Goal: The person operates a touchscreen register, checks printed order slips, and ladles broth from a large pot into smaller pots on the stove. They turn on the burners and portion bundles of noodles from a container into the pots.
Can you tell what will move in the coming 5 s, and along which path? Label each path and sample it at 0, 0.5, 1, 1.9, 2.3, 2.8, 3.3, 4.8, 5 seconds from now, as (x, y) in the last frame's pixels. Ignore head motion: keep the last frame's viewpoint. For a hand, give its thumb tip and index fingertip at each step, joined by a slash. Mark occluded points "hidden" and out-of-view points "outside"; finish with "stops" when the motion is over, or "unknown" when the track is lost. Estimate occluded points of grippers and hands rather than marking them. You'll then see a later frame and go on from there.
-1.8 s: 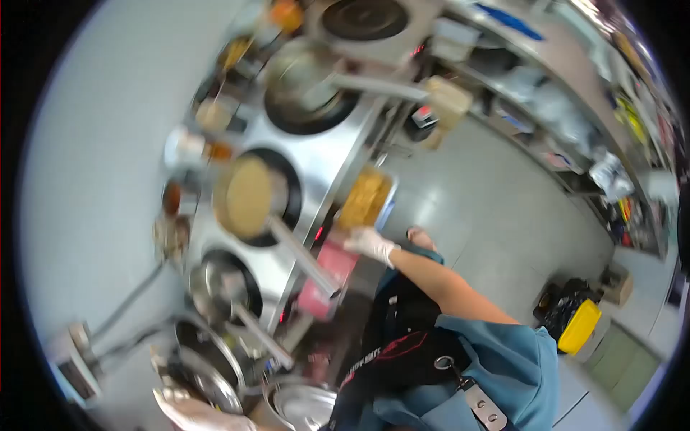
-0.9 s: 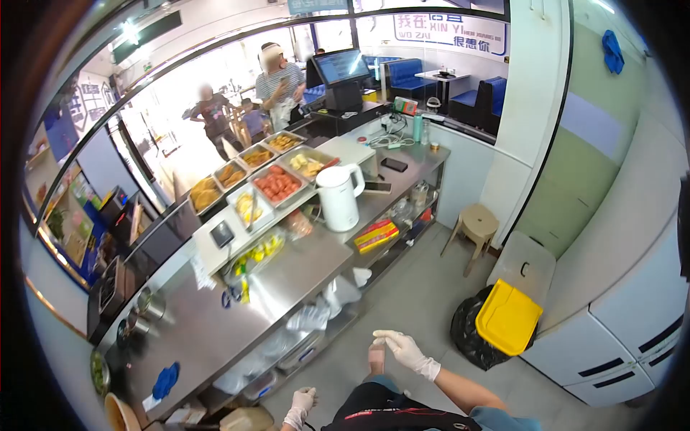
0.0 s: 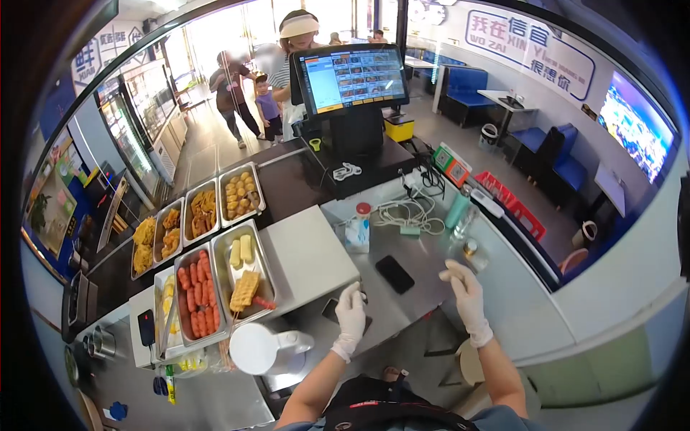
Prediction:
left hand: (358, 294)/(359, 285) (346, 248)/(345, 242) (346, 252)/(344, 247) (343, 249)/(343, 246) (344, 249)/(344, 246) (342, 248)/(343, 244) (343, 246)/(343, 242) (344, 250)/(343, 246) (344, 251)/(343, 247)
right hand: (455, 280)/(451, 267) (389, 120)/(385, 102) (344, 76)/(339, 62) (385, 66)/(382, 54) (392, 65)/(390, 53) (381, 62)/(380, 50) (394, 59)/(391, 47) (351, 78)/(344, 66) (347, 79)/(340, 68)

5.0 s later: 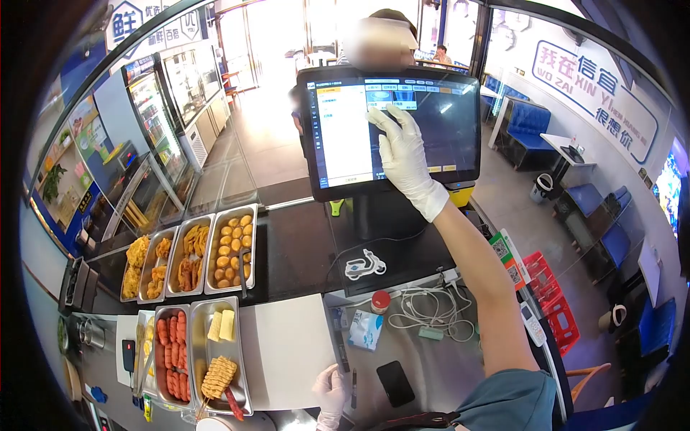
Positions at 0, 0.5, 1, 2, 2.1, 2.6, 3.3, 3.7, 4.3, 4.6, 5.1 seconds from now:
left hand: (336, 374)/(336, 368) (335, 373)/(336, 367) (342, 376)/(345, 371) outside outside (331, 430)/(335, 423) (325, 363)/(329, 361) (317, 363)/(321, 360) stops
right hand: (386, 136)/(375, 114) (428, 186)/(423, 165) (405, 402)/(394, 397) outside outside outside outside (392, 430)/(387, 426) (407, 401)/(400, 397) (403, 399)/(396, 393) (398, 400)/(391, 395)

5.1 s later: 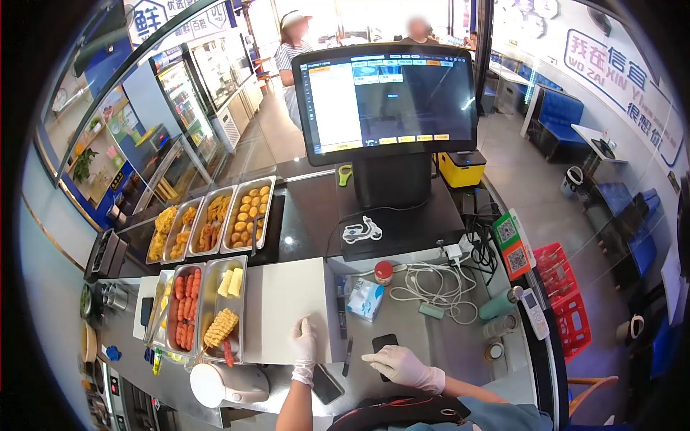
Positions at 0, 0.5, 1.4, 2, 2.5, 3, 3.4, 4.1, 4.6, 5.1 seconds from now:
long white order slip: hidden hidden hidden hidden hidden hidden hidden (319, 306) outside outside
left hand: (306, 319)/(311, 318) (305, 320)/(311, 318) (307, 320)/(312, 318) (307, 320)/(309, 319) (310, 323)/(310, 320) (307, 321)/(309, 321) (308, 323)/(308, 321) (296, 373)/(302, 368) outside outside
right hand: (373, 366)/(367, 359) (375, 366)/(367, 358) (478, 172)/(474, 167) (468, 136)/(470, 138) (467, 135)/(465, 137) (473, 136)/(468, 139) (476, 143)/(475, 139) (327, 332)/(315, 326) outside outside

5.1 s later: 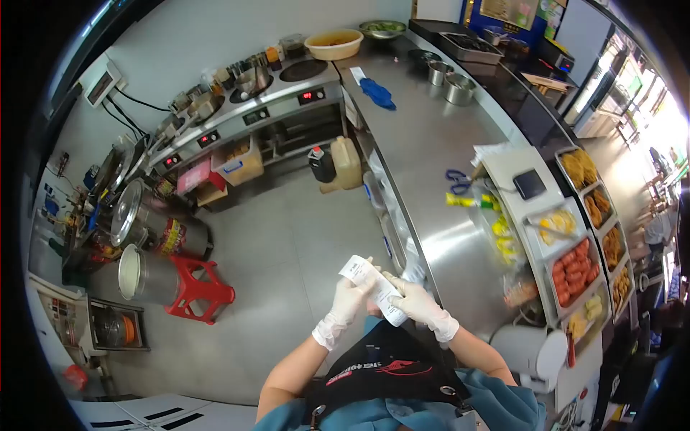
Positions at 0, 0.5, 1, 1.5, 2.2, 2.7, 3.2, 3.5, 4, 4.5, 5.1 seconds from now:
long white order slip: (374, 289) (345, 136) (369, 69) (378, 71) stops
blue cloth: (377, 94) (377, 94) (377, 94) (377, 94) (377, 94) (377, 94) (377, 94) (374, 94) (376, 73) (372, 83) (370, 83)
left hand: (374, 279)/(372, 261) (332, 117)/(332, 118) (364, 59)/(363, 61) (379, 74)/(376, 65) (377, 76)/(371, 66) (378, 77)/(372, 67) (372, 74)/(374, 69) (366, 77)/(373, 74) (368, 80)/(374, 78) (366, 77)/(372, 75) (241, 143)/(240, 147)
right hand: (391, 302)/(385, 275) (358, 148)/(360, 134) (379, 71)/(381, 66) (386, 74)/(392, 70) (394, 59)/(397, 59) (393, 55)/(395, 55) (390, 54)/(393, 53) (376, 90)/(378, 84) (382, 66)/(380, 63) (375, 77)/(374, 72) (281, 65)/(278, 61)

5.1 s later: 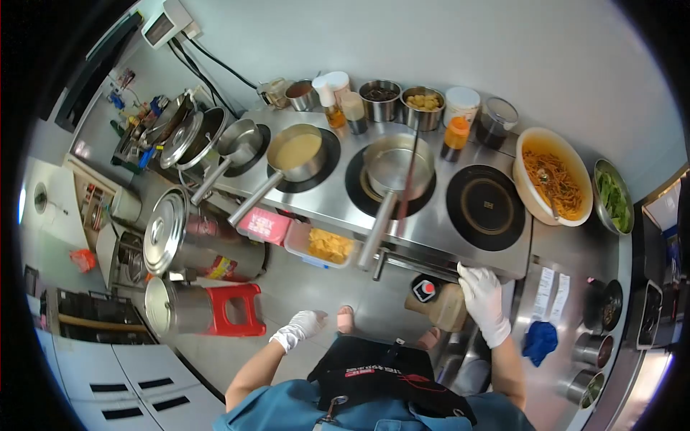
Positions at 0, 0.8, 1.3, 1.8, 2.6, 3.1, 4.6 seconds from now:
long-handled steel saucepan: (239, 142) (231, 142) (199, 160) (144, 172) (144, 169) (156, 159) (237, 145)
long steel ladle: hidden hidden (195, 142) (204, 137) (189, 135) (171, 126) (202, 147)
left hand: (327, 323)/(326, 318) (204, 188)/(205, 189) (173, 205)/(179, 204) (136, 209)/(142, 211) (138, 203)/(144, 204) (148, 194)/(152, 195) (213, 178)/(211, 176)
right hand: (464, 280)/(465, 265) (210, 151)/(213, 142) (206, 129)/(216, 135) (215, 144)/(215, 144) (200, 136)/(199, 135) (182, 128)/(183, 129) (202, 192)/(220, 174)

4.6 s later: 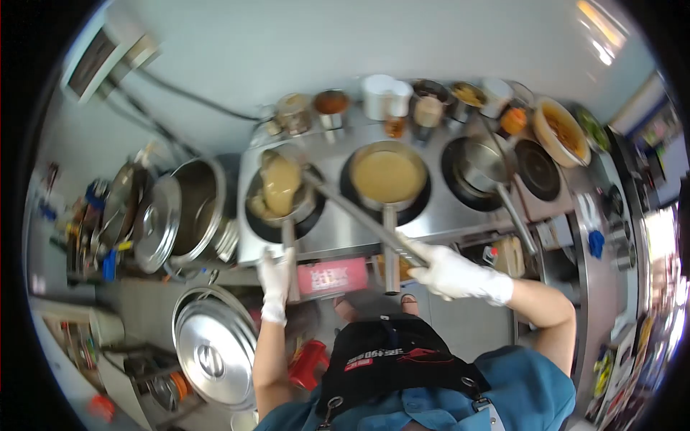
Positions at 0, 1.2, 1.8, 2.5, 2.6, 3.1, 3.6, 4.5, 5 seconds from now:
long-handled steel saucepan: (485, 164) (485, 164) (483, 154) (293, 165) (224, 208) (133, 319) (144, 316) (149, 279) (161, 257)
long steel ladle: (347, 208) (431, 177) (426, 191) (222, 82) (178, 127) (185, 217) (182, 221) (174, 210) (151, 215)
long brown chopsticks: hidden (553, 161) (489, 209) (236, 342) (215, 369) (137, 377) (133, 356) (138, 334) (152, 323)
left hand: (287, 252)/(275, 251) (526, 204)/(516, 206) (528, 212)/(527, 218) (326, 345)/(327, 320) (261, 362)/(263, 335) (176, 390)/(179, 378) (173, 373)/(178, 367) (169, 343)/(172, 333) (180, 318)/(184, 318)
right hand: (416, 274)/(406, 236) (463, 214)/(439, 192) (478, 202)/(462, 202) (483, 82)/(396, 79) (355, 106)/(304, 107) (208, 211)/(208, 205) (197, 221)/(202, 222) (199, 190)/(203, 191) (178, 202)/(185, 202)

